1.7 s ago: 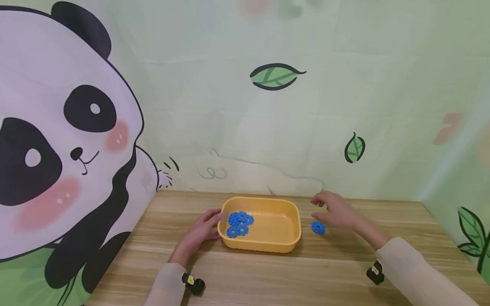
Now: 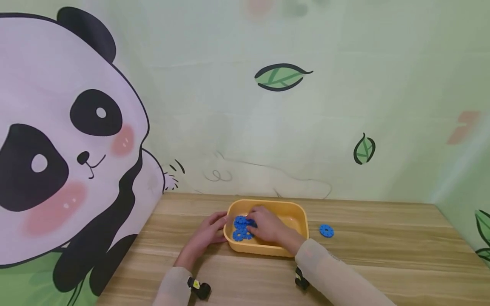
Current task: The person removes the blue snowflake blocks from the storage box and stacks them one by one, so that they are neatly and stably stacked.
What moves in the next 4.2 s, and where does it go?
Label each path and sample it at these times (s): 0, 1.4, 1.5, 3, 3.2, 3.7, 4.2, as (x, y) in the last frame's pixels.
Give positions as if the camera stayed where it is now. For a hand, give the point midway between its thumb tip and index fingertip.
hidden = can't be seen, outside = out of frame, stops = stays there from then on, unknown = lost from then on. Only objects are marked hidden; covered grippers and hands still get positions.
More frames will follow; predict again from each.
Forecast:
blue snowflake block: (252, 223) (250, 222) (251, 222) (329, 223) (329, 226) stops
right hand: (243, 218) (243, 218) (243, 218) (317, 217) (317, 221) stops

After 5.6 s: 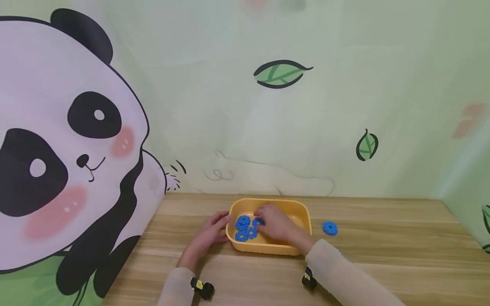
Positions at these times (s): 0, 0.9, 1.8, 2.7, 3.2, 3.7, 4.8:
blue snowflake block: (259, 224) (260, 224) (262, 225) (316, 207) (325, 221) (327, 223) (329, 225)
right hand: (252, 216) (254, 220) (254, 220) (303, 203) (312, 216) (312, 219) (316, 221)

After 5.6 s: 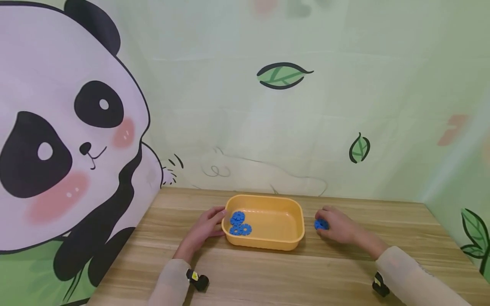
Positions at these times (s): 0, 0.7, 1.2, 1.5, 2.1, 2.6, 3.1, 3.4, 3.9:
right hand: (307, 220) (308, 220) (298, 209) (280, 210) (252, 212) (241, 219) (241, 221) (242, 223) (244, 224)

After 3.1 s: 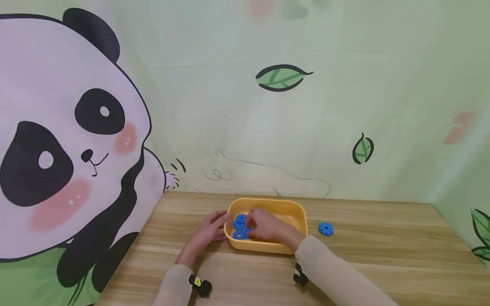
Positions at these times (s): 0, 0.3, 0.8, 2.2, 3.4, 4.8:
blue snowflake block: (248, 233) (249, 232) (249, 233) (250, 231) (295, 213) (328, 226)
right hand: (244, 224) (244, 226) (246, 227) (244, 227) (287, 210) (316, 221)

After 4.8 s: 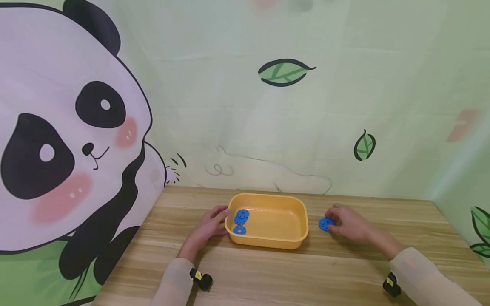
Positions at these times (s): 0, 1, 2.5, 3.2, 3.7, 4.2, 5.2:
blue snowflake block: (243, 214) (243, 214) (243, 214) (244, 216) (246, 218) (246, 219) (268, 212)
right hand: (316, 218) (314, 218) (262, 199) (239, 212) (240, 216) (240, 216) (261, 207)

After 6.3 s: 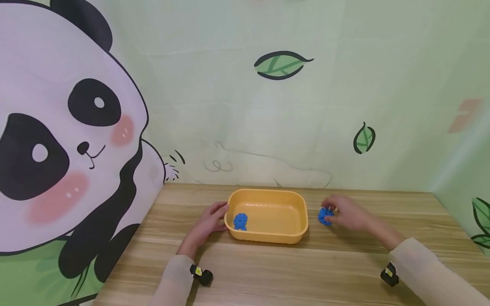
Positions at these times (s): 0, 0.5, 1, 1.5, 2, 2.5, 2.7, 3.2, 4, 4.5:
right hand: (313, 209) (314, 211) (313, 211) (312, 209) (280, 205) (245, 213) (241, 212) (237, 215) (240, 212) (240, 210)

